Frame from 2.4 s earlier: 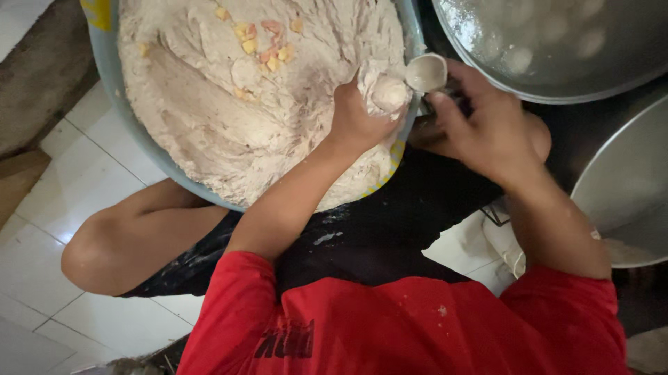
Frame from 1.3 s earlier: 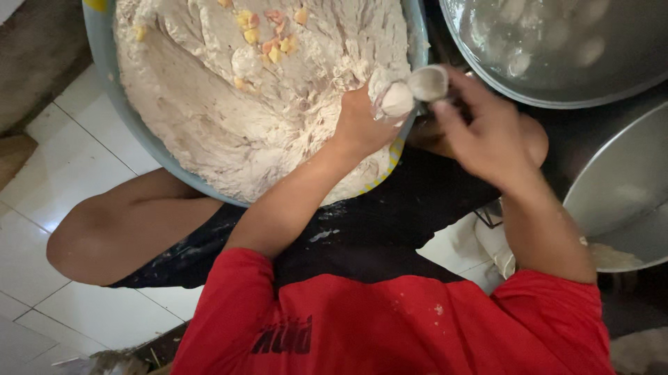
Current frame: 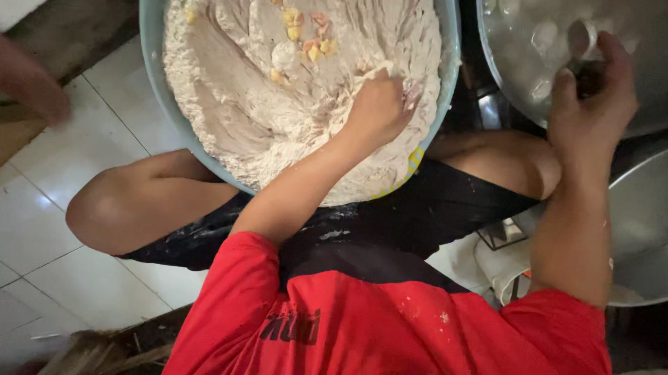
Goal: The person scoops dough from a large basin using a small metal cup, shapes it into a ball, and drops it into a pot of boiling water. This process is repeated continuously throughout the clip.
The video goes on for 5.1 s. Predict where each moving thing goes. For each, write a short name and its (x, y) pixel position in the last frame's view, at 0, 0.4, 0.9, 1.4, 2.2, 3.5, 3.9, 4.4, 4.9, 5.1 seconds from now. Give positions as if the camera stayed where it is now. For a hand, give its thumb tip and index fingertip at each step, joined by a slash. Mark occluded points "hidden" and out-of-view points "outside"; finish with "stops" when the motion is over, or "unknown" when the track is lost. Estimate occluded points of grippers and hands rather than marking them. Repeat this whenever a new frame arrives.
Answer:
small metal scoop cup: (582, 40) (518, 64) (450, 99) (557, 32) (438, 96) (483, 83) (430, 108) (590, 15) (564, 51) (554, 65)
dough ball: hidden (422, 83) (429, 104) (557, 25) hidden hidden hidden hidden hidden hidden
dough ball: hidden hidden hidden hidden hidden (413, 99) (423, 106) (593, 8) hidden hidden
left hand: (421, 99)/(411, 90) (447, 107)/(440, 74) (438, 115)/(434, 96) (409, 127)/(393, 99) (429, 114)/(422, 91) (431, 112)/(423, 86) (429, 115)/(418, 96) (390, 91)/(369, 57) (427, 103)/(411, 93) (431, 98)/(423, 83)
right hand: (572, 85)/(596, 52) (515, 100)/(525, 79) (456, 128)/(458, 94) (557, 61)/(555, 38) (442, 126)/(443, 91) (483, 110)/(489, 94) (437, 132)/(438, 95) (588, 36)/(582, 20) (629, 29)/(638, 13) (555, 72)/(564, 56)

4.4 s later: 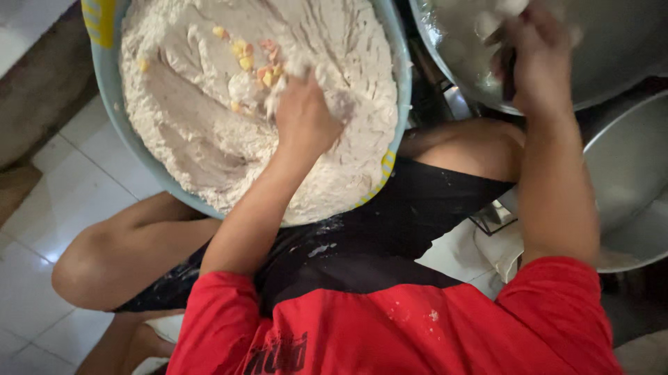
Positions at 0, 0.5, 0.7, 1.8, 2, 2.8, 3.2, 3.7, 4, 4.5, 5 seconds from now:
small metal scoop cup: (509, 10) (494, 47) (488, 61) (469, 80) (465, 84) (405, 106) (510, 15) (383, 110) (378, 129) (382, 118) (323, 79)
dough ball: hidden hidden hidden hidden (367, 111) (402, 103) hidden hidden hidden hidden hidden
left hand: (345, 112)/(318, 84) (382, 116)/(365, 109) (384, 111)/(373, 99) (388, 120)/(382, 110) (387, 116)/(376, 106) (382, 137)/(359, 122) (382, 123)/(370, 112) (381, 125)/(372, 110) (375, 144)/(358, 114) (232, 126)/(193, 105) (278, 150)/(270, 144)
right hand: (512, 30)/(504, 16) (551, 15)/(555, 0) (491, 68)/(496, 52) (531, 27)/(527, 16) (472, 85)/(464, 72) (420, 118)/(405, 97) (515, 26)/outside (396, 135)/(389, 100) (395, 139)/(377, 117) (397, 134)/(373, 108) (329, 100)/(341, 82)

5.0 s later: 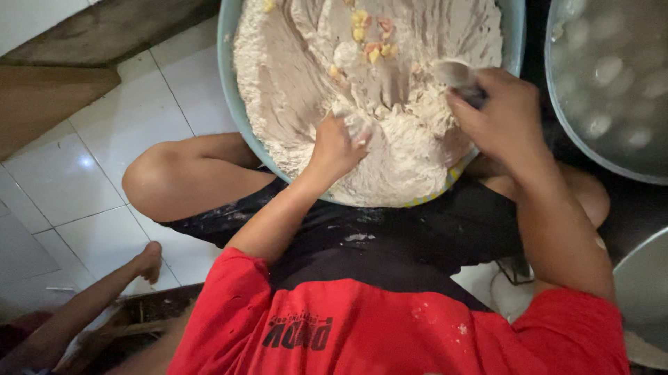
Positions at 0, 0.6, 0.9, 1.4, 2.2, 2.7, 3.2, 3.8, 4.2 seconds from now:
small metal scoop cup: (453, 74) (544, 17) (617, 68) (552, 104) (494, 123) outside (599, 85) (495, 112) (483, 117)
dough ball: hidden hidden (434, 111) (448, 115) (492, 118) hidden hidden hidden hidden
dough ball: hidden hidden hidden hidden hidden hidden (457, 103) (467, 115) (481, 112)
left hand: (368, 128)/(361, 120) (411, 136)/(401, 126) (441, 137)/(437, 111) (465, 135)/(458, 105) (430, 154)/(413, 107) (449, 115)/(450, 96) (480, 122)/(472, 96) (476, 127)/(471, 109) (428, 128)/(433, 111)
right hand: (450, 97)/(468, 84) (530, 54)/(550, 48) (626, 102)/(638, 95) (553, 135)/(559, 119) (507, 143)/(492, 116) outside unknown

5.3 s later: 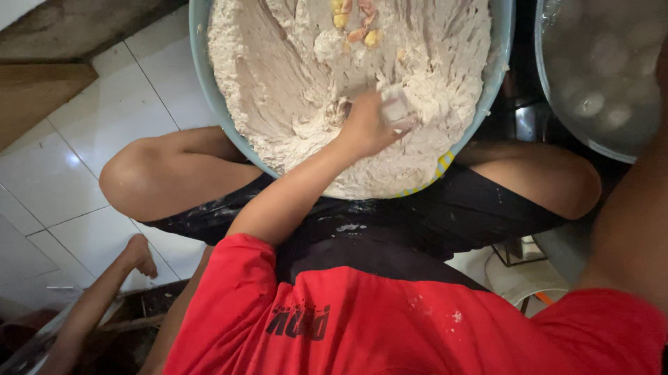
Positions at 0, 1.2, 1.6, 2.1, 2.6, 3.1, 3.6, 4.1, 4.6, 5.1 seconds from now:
small metal scoop cup: hidden (475, 68) (521, 91) (492, 101) (471, 109) (557, 64) (520, 75) (482, 85) (498, 84) hidden
dough ball: hidden (418, 84) (414, 78) (439, 100) (447, 113) (558, 58) hidden hidden hidden hidden
dough ball: hidden hidden hidden hidden hidden hidden hidden (453, 92) (496, 80) hidden
left hand: (413, 119)/(411, 101) (384, 63)/(421, 64) (431, 98)/(415, 64) (462, 119)/(453, 98) (464, 120)/(452, 100) (427, 135)/(413, 99) (450, 100)/(442, 85) (470, 107)/(464, 82) (444, 120)/(431, 92) (440, 93)/(423, 83)
right hand: (644, 33)/(654, 24) (439, 95)/(447, 85) (480, 108)/(496, 95) (501, 133)/(501, 105) (476, 138)/(483, 103) (571, 84)/(559, 76) outside (487, 116)/(493, 87) (514, 99)/(503, 89) outside

